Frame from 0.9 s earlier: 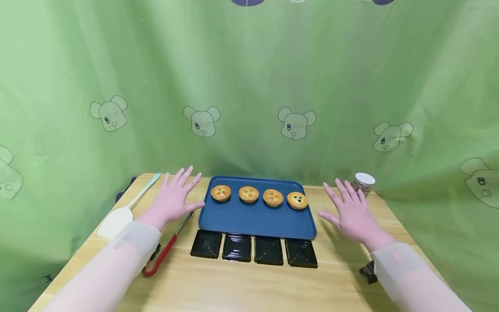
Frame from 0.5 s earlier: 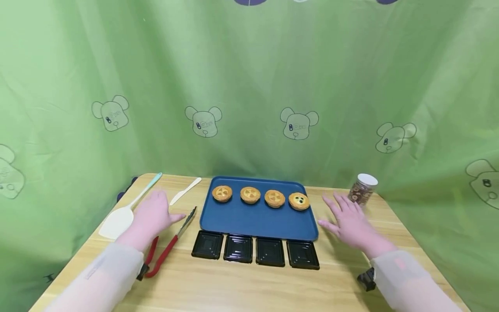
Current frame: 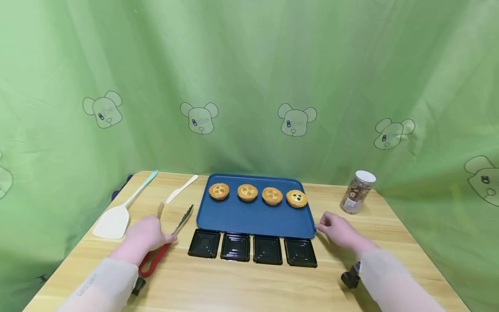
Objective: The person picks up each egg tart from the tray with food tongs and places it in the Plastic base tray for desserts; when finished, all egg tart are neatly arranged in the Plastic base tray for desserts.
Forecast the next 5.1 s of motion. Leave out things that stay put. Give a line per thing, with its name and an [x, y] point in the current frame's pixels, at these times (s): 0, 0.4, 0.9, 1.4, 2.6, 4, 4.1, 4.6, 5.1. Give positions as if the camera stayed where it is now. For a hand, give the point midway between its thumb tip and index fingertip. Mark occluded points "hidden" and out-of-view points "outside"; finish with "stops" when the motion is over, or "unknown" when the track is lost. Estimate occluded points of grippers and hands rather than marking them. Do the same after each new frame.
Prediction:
red-handled metal food tongs: [163, 239] [164, 238] [164, 237] [170, 216] [199, 201] [196, 197] [195, 197] [188, 199] [177, 214]
egg tart with triangle pattern: [219, 192] [219, 192] [219, 192] [219, 192] [219, 192] [216, 187] [216, 187] [213, 190] [206, 202]
left hand: [181, 233] [180, 234] [180, 238] [184, 218] [210, 205] [209, 200] [208, 200] [202, 202] [188, 215]

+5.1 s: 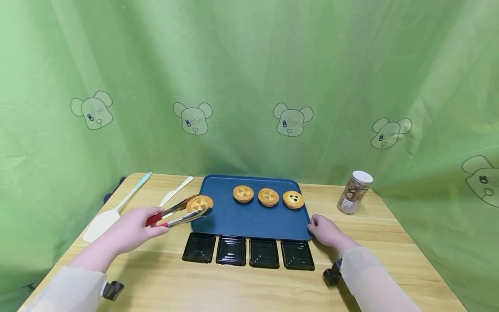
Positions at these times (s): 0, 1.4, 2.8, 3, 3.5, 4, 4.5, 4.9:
red-handled metal food tongs: [169, 218] [167, 245] [203, 192] [212, 191] [220, 194] [222, 195] [219, 195] [209, 197]
egg tart with triangle pattern: [200, 205] [200, 241] [199, 246] stops
left hand: [182, 219] [178, 246] [215, 192] [224, 191] [231, 194] [233, 195] [231, 194] [220, 196]

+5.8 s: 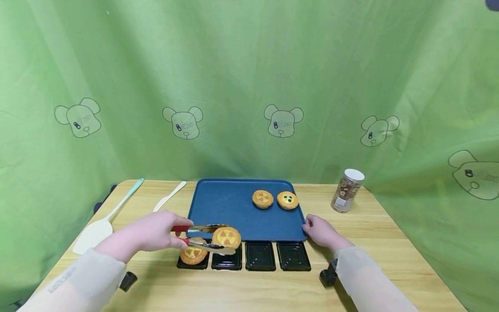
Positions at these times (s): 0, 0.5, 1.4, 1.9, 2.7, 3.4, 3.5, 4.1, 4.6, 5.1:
red-handled metal food tongs: [192, 236] [196, 243] [195, 240] [203, 208] [234, 195] [240, 198] [239, 198] [234, 201] [227, 210] [227, 227]
egg tart with triangle pattern: [226, 238] [228, 249] [229, 253] stops
egg tart with triangle pattern: [263, 198] [263, 198] [263, 198] [263, 198] [263, 198] [263, 199] [263, 199] [260, 204] [258, 214] [261, 235]
left hand: [205, 233] [207, 241] [208, 237] [216, 206] [246, 194] [252, 197] [252, 197] [248, 200] [241, 209] [241, 226]

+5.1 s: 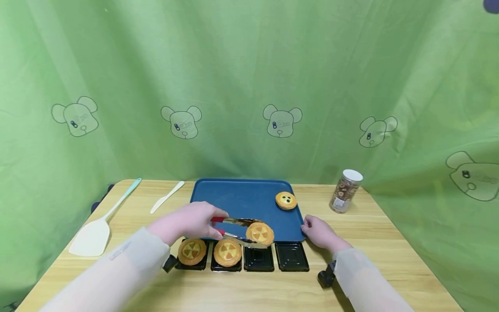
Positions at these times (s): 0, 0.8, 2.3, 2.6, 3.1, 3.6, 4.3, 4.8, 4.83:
red-handled metal food tongs: [225, 227] [227, 240] [247, 197] [253, 194] [262, 198] [264, 199] [262, 200] [261, 220] [260, 222]
egg tart with triangle pattern: [260, 235] [259, 251] stops
egg tart with three dark berries: [286, 200] [286, 200] [286, 200] [286, 200] [286, 200] [287, 202] [289, 202] [295, 228] [295, 232]
left hand: [240, 226] [240, 238] [260, 195] [266, 194] [275, 198] [277, 199] [276, 199] [275, 219] [274, 221]

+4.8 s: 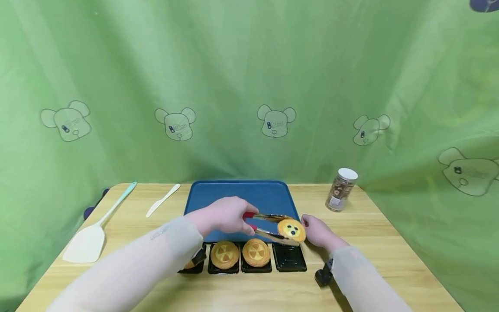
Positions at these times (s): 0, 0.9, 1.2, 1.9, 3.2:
red-handled metal food tongs: [257, 223] [259, 240] [259, 240] [251, 214] hidden
egg tart with three dark berries: [292, 231] [292, 252] stops
left hand: [271, 221] [273, 239] [273, 240] [264, 212] unknown

